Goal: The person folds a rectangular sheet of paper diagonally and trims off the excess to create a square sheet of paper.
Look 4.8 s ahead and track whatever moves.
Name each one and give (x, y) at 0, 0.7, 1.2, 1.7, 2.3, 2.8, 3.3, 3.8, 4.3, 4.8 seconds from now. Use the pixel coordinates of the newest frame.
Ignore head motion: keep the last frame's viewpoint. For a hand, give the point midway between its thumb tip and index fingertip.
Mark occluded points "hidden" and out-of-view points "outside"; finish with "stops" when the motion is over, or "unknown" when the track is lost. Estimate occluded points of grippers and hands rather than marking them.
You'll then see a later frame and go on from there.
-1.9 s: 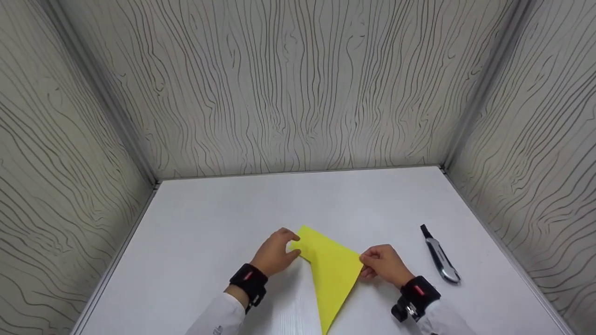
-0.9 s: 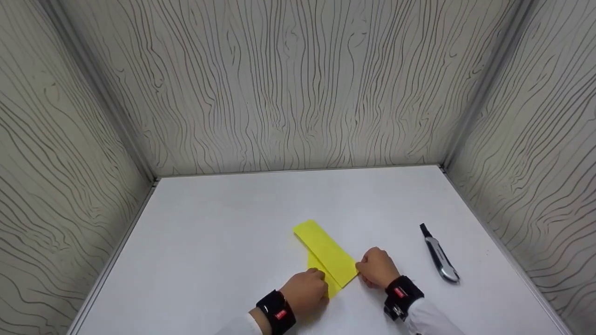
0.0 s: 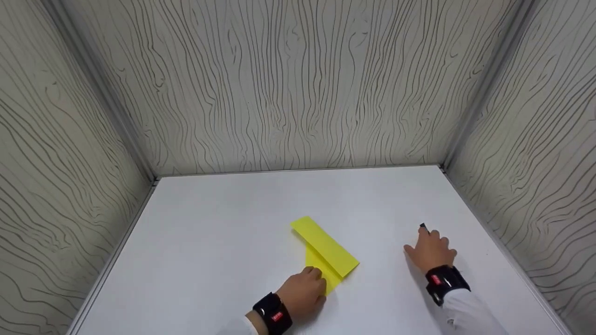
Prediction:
black and silver utility knife: (437, 250) (440, 253) (417, 250) (382, 262) (372, 290) (377, 281) (378, 279) (377, 280) stops
left hand: (330, 304) (330, 304) (329, 303) (330, 303) (329, 297) (335, 279) (341, 288) stops
right hand: (420, 249) (439, 260) (419, 257) (383, 270) (375, 302) (382, 294) (380, 291) (379, 293) stops

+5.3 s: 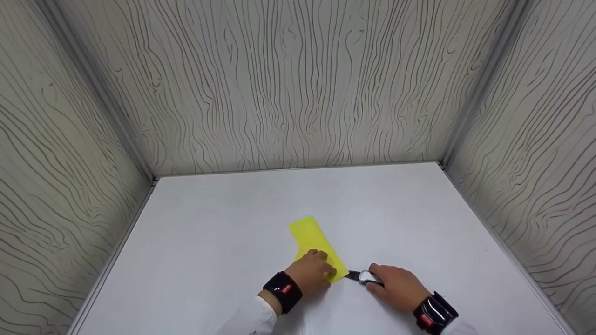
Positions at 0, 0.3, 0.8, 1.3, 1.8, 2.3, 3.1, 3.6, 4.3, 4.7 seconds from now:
left hand: (339, 286) (338, 288) (336, 282) (333, 275) stops

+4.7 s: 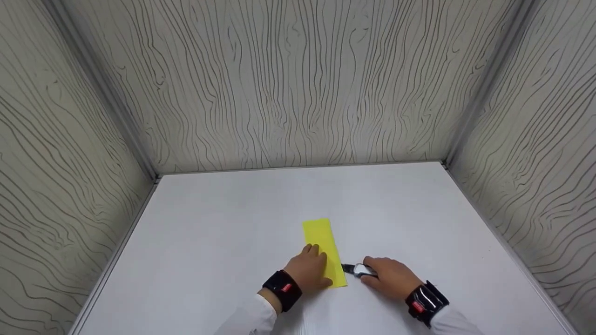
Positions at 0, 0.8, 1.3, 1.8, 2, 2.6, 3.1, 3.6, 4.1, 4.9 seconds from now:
yellow sheet of paper: (324, 252) (324, 252) (324, 253) (324, 253) (324, 252) (324, 252) (324, 253) (327, 263) stops
black and silver utility knife: (365, 271) (364, 268) (363, 266) (363, 264) (361, 263) (361, 261) (359, 259) (360, 267) stops
right hand: (369, 284) (369, 281) (369, 279) (367, 277) (367, 276) (364, 273) (364, 271) (365, 279) stops

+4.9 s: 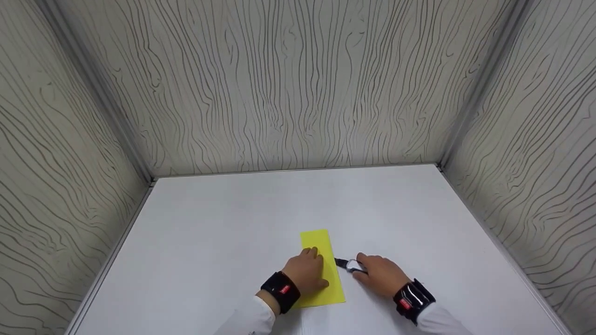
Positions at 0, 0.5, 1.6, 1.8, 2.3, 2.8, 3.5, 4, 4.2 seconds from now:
yellow sheet of paper: (324, 268) (324, 267) (324, 267) (324, 267) (324, 268) (324, 267) (323, 268) (325, 273) (327, 280)
black and silver utility knife: (358, 268) (355, 264) (354, 260) (354, 259) (352, 256) (352, 255) (351, 251) (351, 255) (351, 259)
right hand: (362, 280) (360, 277) (358, 272) (358, 271) (358, 269) (357, 266) (355, 262) (356, 266) (356, 271)

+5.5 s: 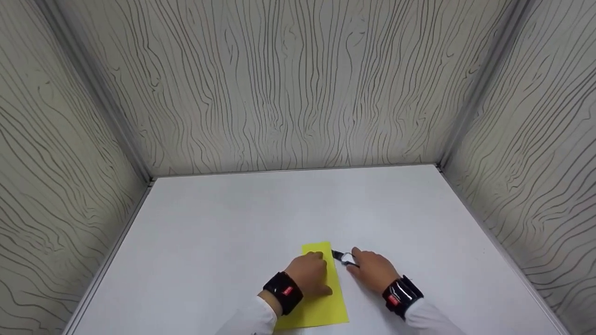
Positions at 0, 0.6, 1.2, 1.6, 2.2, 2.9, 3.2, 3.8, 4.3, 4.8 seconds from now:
black and silver utility knife: (352, 261) (354, 259) (352, 255) (354, 253) (379, 245) (424, 245) (438, 250) (439, 252) (442, 256) (442, 256)
left hand: (333, 291) (332, 291) (334, 290) (332, 291) (332, 289) (336, 283) (336, 281) (328, 281) (316, 292) (314, 301)
right hand: (357, 273) (357, 271) (356, 267) (357, 264) (387, 257) (431, 257) (440, 261) (435, 257) (379, 247) (330, 277)

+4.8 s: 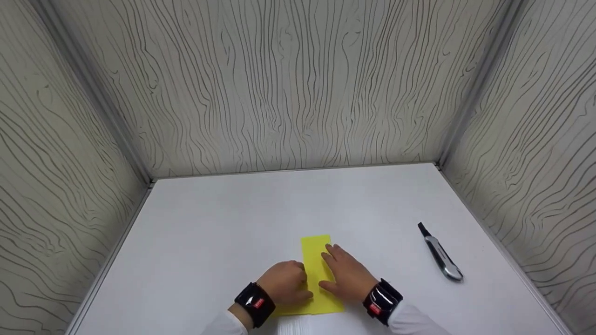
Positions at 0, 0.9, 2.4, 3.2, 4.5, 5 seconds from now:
left hand: (313, 300) (312, 299) (311, 297) (313, 295) (310, 290) (310, 283)
right hand: (328, 276) (324, 284) (323, 287) (318, 294) (319, 300) (326, 303)

